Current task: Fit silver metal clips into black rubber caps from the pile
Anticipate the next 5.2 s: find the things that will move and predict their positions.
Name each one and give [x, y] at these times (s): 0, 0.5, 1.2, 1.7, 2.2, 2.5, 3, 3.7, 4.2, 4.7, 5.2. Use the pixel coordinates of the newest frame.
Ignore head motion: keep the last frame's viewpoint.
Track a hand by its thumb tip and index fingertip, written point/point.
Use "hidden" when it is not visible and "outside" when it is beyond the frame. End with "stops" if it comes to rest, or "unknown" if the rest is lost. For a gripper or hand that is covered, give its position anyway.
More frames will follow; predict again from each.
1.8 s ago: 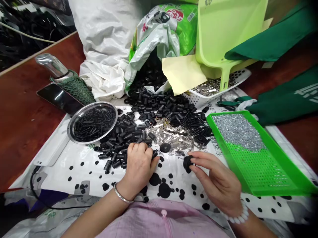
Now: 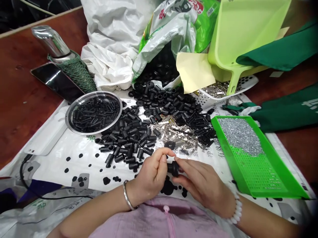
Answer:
black rubber cap: hidden hidden hidden hidden hidden [159, 133] [175, 144] hidden hidden [158, 174] [152, 162]
silver metal clip: hidden hidden hidden hidden hidden [200, 144] [195, 149] [195, 149] [194, 149] [193, 158] [158, 167]
left hand: [165, 156]/[173, 155] [163, 159]/[171, 147] [167, 162]/[174, 147] [175, 166]/[177, 154] [164, 145]/[164, 138] [160, 137]/[161, 130] [176, 148]/[175, 142] [165, 160]/[170, 161] [171, 200]/[177, 188] [162, 175]/[165, 168] [149, 156]/[164, 156]
right hand: [177, 178]/[173, 163] [173, 180]/[169, 167] [172, 179]/[170, 174] [195, 152]/[195, 151] [195, 142]/[196, 146] [202, 145]/[202, 147] [202, 151]/[196, 151] [187, 162]/[183, 165] [198, 152]/[194, 151] [194, 161]/[190, 156] [171, 175]/[163, 174]

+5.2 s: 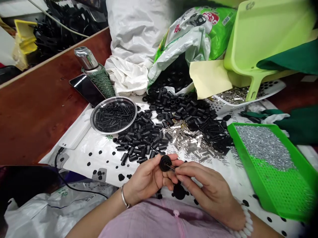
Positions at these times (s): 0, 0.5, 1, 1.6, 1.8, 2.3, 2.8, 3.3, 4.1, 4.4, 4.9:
black rubber cap: [165, 163] [164, 167] [165, 170] [167, 172] [170, 168] [172, 168] [173, 177] [173, 172] [177, 170] [176, 169] [174, 164]
silver metal clip: [172, 167] [175, 167] [171, 171] [166, 170] [164, 169] hidden hidden hidden hidden hidden hidden
left hand: [162, 156]/[177, 158] [173, 173]/[170, 158] [175, 173]/[170, 161] [179, 198]/[172, 159] [174, 181]/[173, 162] [174, 177]/[176, 164] [174, 179]/[178, 187] [170, 172]/[180, 171] [173, 173]/[176, 177] [172, 171]/[175, 177] [169, 165]/[176, 166]
right hand: [184, 177]/[176, 174] [186, 175]/[183, 171] [182, 178]/[175, 178] [175, 172]/[170, 174] [178, 168]/[173, 169] [180, 170]/[175, 172] [182, 178]/[176, 181] [179, 174]/[173, 168] [178, 178]/[170, 163] [174, 178]/[172, 159] [179, 175]/[175, 153]

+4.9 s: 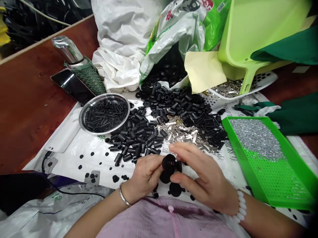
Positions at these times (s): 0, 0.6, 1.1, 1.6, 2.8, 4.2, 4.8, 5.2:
black rubber cap: [169, 163] [169, 174] [203, 162] [203, 161] [186, 160] [184, 171] [183, 174] [180, 174]
silver metal clip: hidden hidden [208, 162] [209, 161] [190, 159] hidden hidden hidden
black plastic tube: hidden hidden hidden [168, 134] [176, 158] [177, 169] [174, 169] [173, 169]
left hand: [164, 165]/[171, 165] [163, 173]/[171, 172] [166, 144]/[170, 138] [171, 138]/[171, 133] [174, 148]/[181, 141] [175, 155]/[183, 147] [177, 173]/[183, 164] [172, 172]/[179, 165]
right hand: [174, 177]/[169, 153] [178, 178]/[169, 176] [209, 167]/[208, 165] [210, 165]/[210, 161] [192, 160]/[189, 156] [187, 182]/[182, 162] [210, 160]/[205, 147] [211, 147]/[207, 140]

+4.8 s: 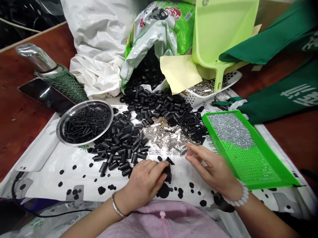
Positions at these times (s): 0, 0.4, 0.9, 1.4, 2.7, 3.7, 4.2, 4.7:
black rubber cap: hidden hidden hidden hidden [152, 148] [157, 151] [161, 150] [160, 149]
silver metal clip: hidden hidden hidden hidden hidden [168, 144] [167, 151] [164, 151]
left hand: [162, 175]/[167, 164] [157, 174]/[163, 166] [142, 154]/[145, 148] [141, 137]/[141, 133] [152, 150]/[153, 143] [160, 152]/[158, 145] [161, 150]/[159, 144] [160, 152]/[159, 143]
right hand: [191, 157]/[186, 145] [192, 144]/[188, 137] [181, 130]/[185, 131] [174, 126]/[174, 126] [165, 137]/[164, 138] [172, 145]/[172, 142] [173, 155]/[168, 157] [167, 153]/[164, 156]

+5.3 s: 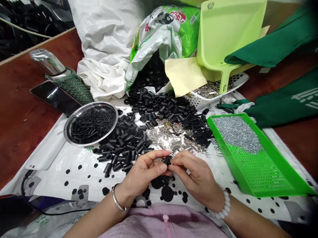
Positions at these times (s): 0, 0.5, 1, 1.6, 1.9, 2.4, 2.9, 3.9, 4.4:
black rubber cap: [167, 161] [168, 167] [167, 165] [163, 167] [162, 170] [179, 152] [180, 155] [165, 159] [167, 166]
silver metal clip: [171, 161] [172, 165] [170, 167] [168, 168] [167, 169] [183, 151] [183, 153] hidden hidden
black plastic tube: hidden hidden hidden hidden hidden [141, 141] [148, 144] [159, 159] [158, 167]
left hand: [167, 166]/[170, 153] [163, 173]/[171, 159] [162, 167]/[166, 157] [157, 164]/[164, 162] [157, 166]/[164, 164] [142, 145]/[142, 139] [149, 146]/[150, 141] [160, 164]/[165, 150] [161, 171]/[165, 172]
right hand: [173, 165]/[172, 169] [173, 167]/[175, 172] [165, 173]/[164, 156] [164, 177]/[162, 157] [169, 173]/[164, 169] [184, 156]/[182, 151] [184, 157]/[183, 153] [174, 163]/[167, 150] [174, 173]/[161, 161]

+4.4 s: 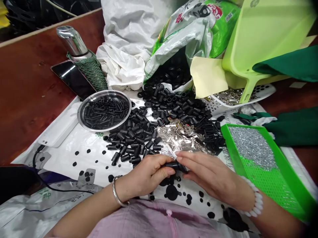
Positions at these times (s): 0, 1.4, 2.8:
black rubber cap: [181, 166] [182, 172] [174, 166]
black plastic tube: [171, 165] [175, 170] hidden
left hand: [175, 170]/[177, 171] [175, 173]/[180, 170] [167, 165]/[170, 160]
right hand: [188, 174]/[177, 160] [184, 179]/[176, 160] [183, 151]/[180, 153]

